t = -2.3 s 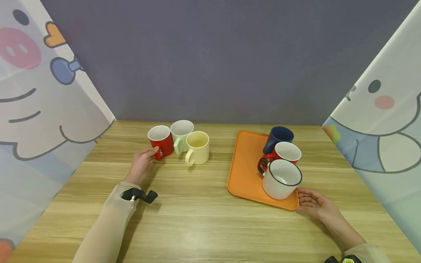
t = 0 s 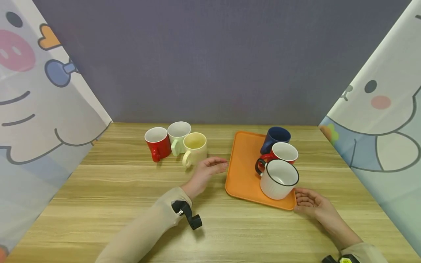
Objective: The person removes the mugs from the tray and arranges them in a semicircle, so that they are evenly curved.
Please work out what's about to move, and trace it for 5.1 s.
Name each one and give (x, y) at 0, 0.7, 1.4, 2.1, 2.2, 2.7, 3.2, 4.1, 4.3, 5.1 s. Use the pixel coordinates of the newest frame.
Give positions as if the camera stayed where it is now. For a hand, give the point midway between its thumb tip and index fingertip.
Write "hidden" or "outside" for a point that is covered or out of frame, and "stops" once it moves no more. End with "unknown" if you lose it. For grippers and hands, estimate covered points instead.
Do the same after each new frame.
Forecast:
white enamel mug with black rim: (278, 179) (278, 179) (278, 179) (276, 180) (276, 181) (278, 184) (280, 183) (264, 175) (258, 171) (231, 151)
left hand: (226, 166) (247, 163) (262, 164) (259, 174) (259, 176) (260, 185) (266, 183) (256, 173) (250, 168) (221, 154)

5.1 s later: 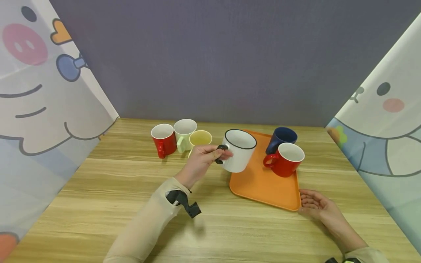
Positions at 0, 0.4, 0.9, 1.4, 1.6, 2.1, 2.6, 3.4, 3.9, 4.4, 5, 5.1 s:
white enamel mug with black rim: (237, 150) (220, 144) (195, 141) (166, 136) (156, 135) (134, 137) (128, 145) (138, 153) (142, 154) stops
left hand: (227, 153) (205, 148) (178, 146) (146, 143) (134, 142) (112, 145) (109, 150) (120, 160) (127, 163) (130, 162) stops

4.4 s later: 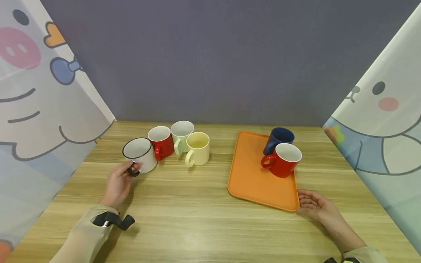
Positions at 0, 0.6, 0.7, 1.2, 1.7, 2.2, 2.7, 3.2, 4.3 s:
left hand: (127, 165) (129, 164) (129, 163) (123, 164) (108, 161) (116, 150) (150, 140) (188, 143) (248, 161)

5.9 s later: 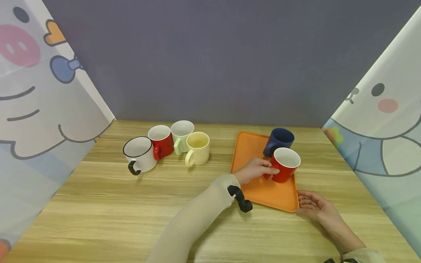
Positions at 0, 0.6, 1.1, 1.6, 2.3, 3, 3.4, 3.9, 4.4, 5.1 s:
large red mug with white interior: (284, 165) (282, 167) (272, 165) (262, 162) (247, 164) (225, 173) (214, 178) (194, 183) (175, 184) (144, 182)
left hand: (279, 176) (279, 175) (269, 171) (257, 170) (239, 175) (214, 187) (201, 195) (177, 200) (157, 201) (122, 204)

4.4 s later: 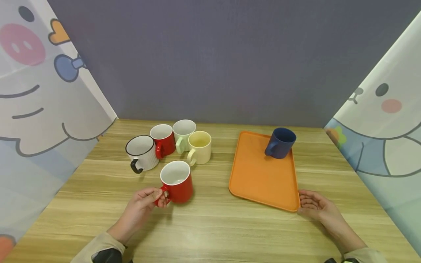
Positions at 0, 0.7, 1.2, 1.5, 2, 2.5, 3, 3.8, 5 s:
large red mug with white interior: (177, 182) (146, 180) (135, 181) (135, 180) (134, 175) stops
left hand: (159, 199) (125, 201) (116, 201) (119, 197) (124, 189) (127, 185) (127, 183) (116, 186) (123, 167)

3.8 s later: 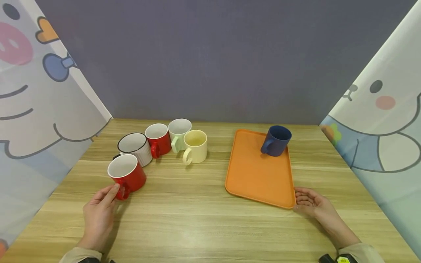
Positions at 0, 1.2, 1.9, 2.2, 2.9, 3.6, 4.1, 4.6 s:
left hand: (111, 188) (117, 168) (164, 164) (181, 166) (214, 164) (239, 156) (251, 148) (262, 146)

